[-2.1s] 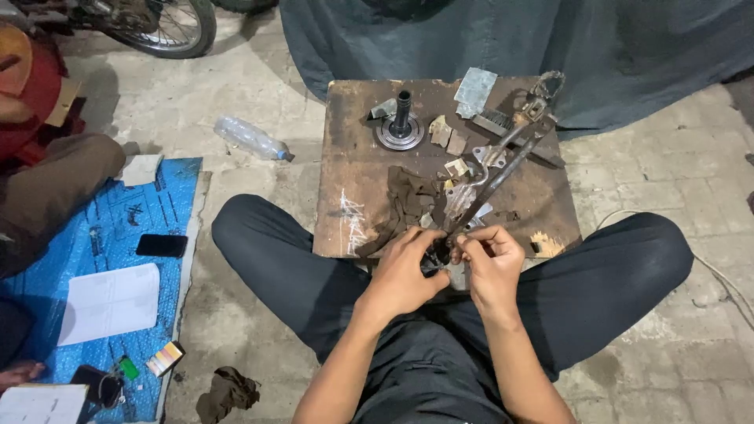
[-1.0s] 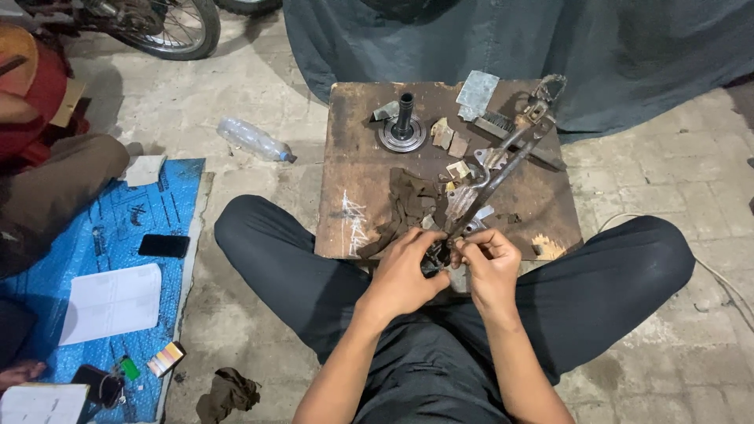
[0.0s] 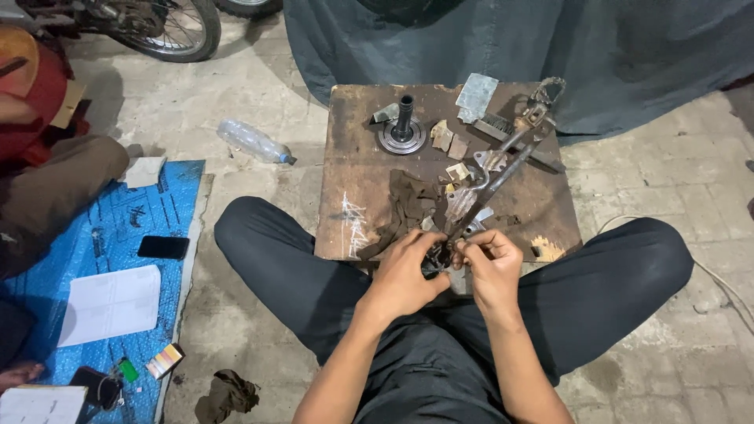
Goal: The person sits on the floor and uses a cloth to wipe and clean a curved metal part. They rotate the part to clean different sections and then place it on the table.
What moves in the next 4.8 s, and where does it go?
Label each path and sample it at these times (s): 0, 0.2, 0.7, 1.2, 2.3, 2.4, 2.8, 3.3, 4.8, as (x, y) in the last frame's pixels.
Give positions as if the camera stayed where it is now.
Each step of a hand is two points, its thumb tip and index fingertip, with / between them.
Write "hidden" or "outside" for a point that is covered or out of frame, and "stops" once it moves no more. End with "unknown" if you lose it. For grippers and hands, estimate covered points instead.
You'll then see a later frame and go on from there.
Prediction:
left hand: (447, 273)/(443, 237) (448, 275)/(443, 238) (443, 281)/(428, 218) (444, 282)/(435, 220) (449, 280)/(437, 230) (450, 280)/(438, 231) (450, 279)/(439, 232) stops

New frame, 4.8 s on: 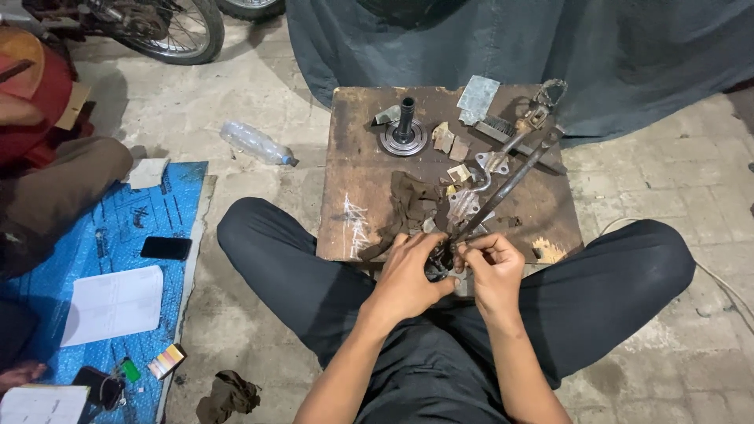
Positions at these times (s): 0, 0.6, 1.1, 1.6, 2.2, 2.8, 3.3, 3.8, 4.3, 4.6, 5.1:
left hand: (450, 281)/(442, 238) (452, 279)/(445, 236) (451, 276)/(440, 233) (450, 281)/(445, 236) (452, 279)/(443, 236) (448, 282)/(430, 216) (449, 282)/(434, 218) (451, 278)/(426, 215) (458, 281)/(439, 222) (456, 279)/(440, 245) (455, 266)/(444, 241)

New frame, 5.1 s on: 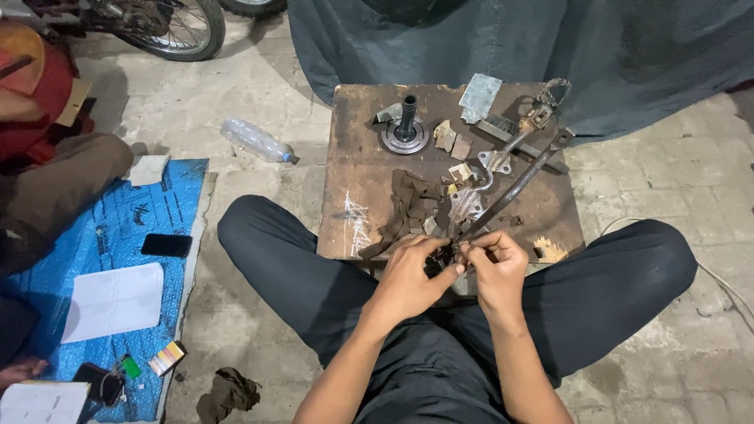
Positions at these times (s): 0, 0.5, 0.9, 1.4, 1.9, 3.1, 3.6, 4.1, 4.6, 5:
left hand: (457, 266)/(447, 240) (433, 245)/(440, 247) (430, 247)/(439, 243) (433, 254)/(442, 243) (439, 249)/(441, 235) (447, 273)/(447, 233) stops

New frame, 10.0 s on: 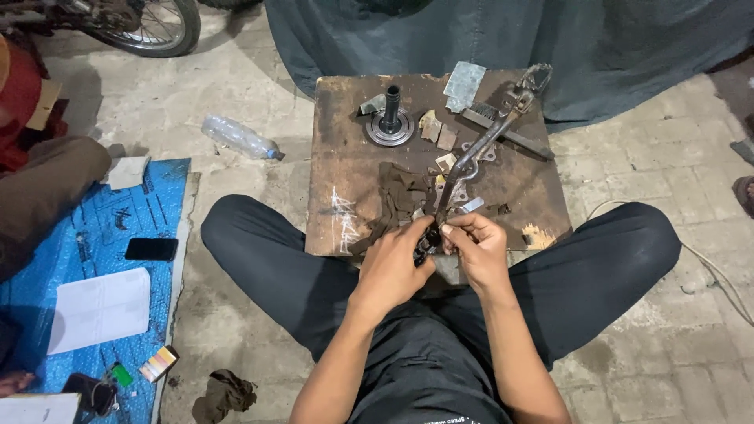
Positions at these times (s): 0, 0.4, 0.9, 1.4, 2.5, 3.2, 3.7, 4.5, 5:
right hand: (444, 229)/(448, 224) (444, 226)/(448, 221) (446, 223)/(450, 218) (448, 224)/(454, 217) (450, 223)/(459, 222) (446, 223)/(454, 221) (436, 216)/(441, 212) (443, 233)/(443, 225) (444, 229)/(443, 230)

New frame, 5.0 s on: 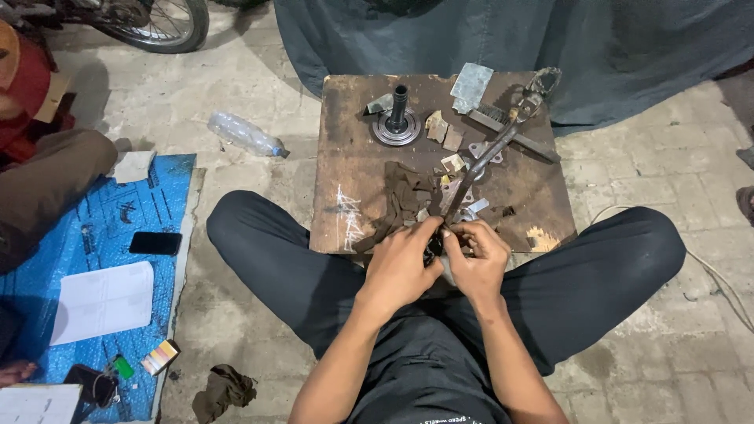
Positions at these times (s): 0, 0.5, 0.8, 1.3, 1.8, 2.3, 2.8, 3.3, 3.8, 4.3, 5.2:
left hand: (434, 259)/(438, 222) (436, 258)/(437, 221) (434, 263)/(431, 216) (432, 262)/(428, 214) (433, 263)/(429, 213) (431, 263)/(430, 216) (430, 262)/(432, 217) (432, 261)/(435, 218) (433, 261)/(438, 217) (433, 262)/(436, 219) (435, 266)/(428, 207)
right hand: (451, 229)/(449, 230) (449, 227)/(454, 218) (447, 225)/(456, 216) (446, 228)/(457, 220) (446, 230)/(458, 221) (445, 224)/(458, 215) (444, 223)/(459, 212) (445, 225)/(457, 217) (446, 227)/(457, 214) (453, 219)/(460, 209) (455, 224)/(463, 220)

